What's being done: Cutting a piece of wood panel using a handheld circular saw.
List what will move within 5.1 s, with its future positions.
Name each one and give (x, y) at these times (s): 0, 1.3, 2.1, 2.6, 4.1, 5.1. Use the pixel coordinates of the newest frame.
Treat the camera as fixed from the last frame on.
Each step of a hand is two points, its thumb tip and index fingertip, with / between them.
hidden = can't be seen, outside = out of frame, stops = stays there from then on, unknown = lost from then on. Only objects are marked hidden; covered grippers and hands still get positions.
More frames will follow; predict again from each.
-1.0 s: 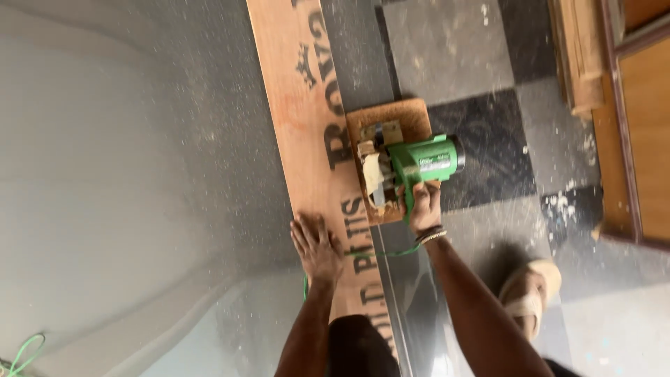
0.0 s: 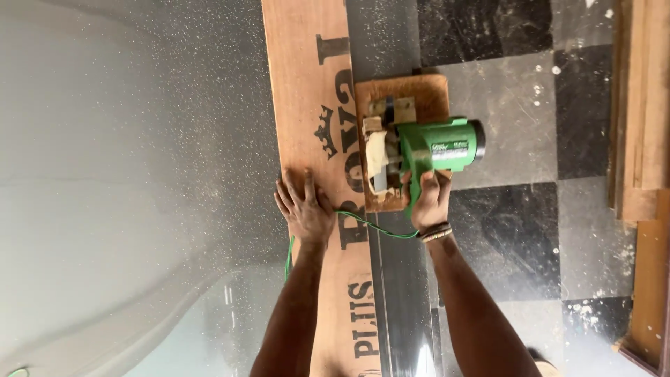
green circular saw with wooden base plate: (416, 145) (418, 66) outside outside outside outside
left hand: (318, 187)/(305, 166) (333, 192)/(318, 172) (305, 46)/(287, 23) (305, 34)/(286, 9) outside outside
right hand: (431, 169)/(405, 181) (440, 92)/(412, 114) outside/(398, 27) outside outside outside

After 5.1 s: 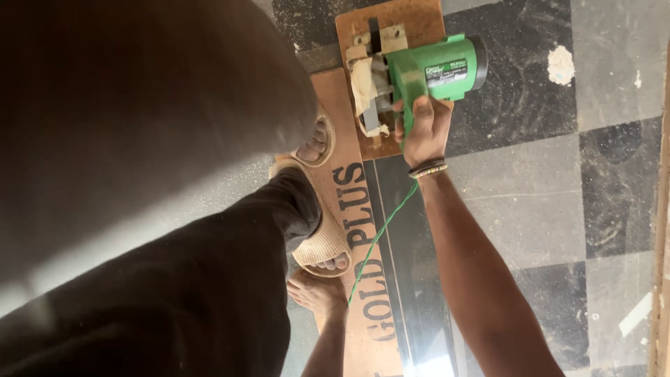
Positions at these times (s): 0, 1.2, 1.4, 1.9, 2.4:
green circular saw with wooden base plate: (409, 79) (600, 253) (592, 273) (549, 251) (544, 248)
left hand: (322, 263)/(306, 271) (311, 257)/(295, 269) (316, 263)/(297, 274) (334, 328)/(312, 319) outside/(338, 361)
right hand: (427, 95)/(401, 104) (629, 328)/(613, 327) (587, 321)/(580, 310) (542, 302)/(530, 299) (462, 347)/(459, 338)

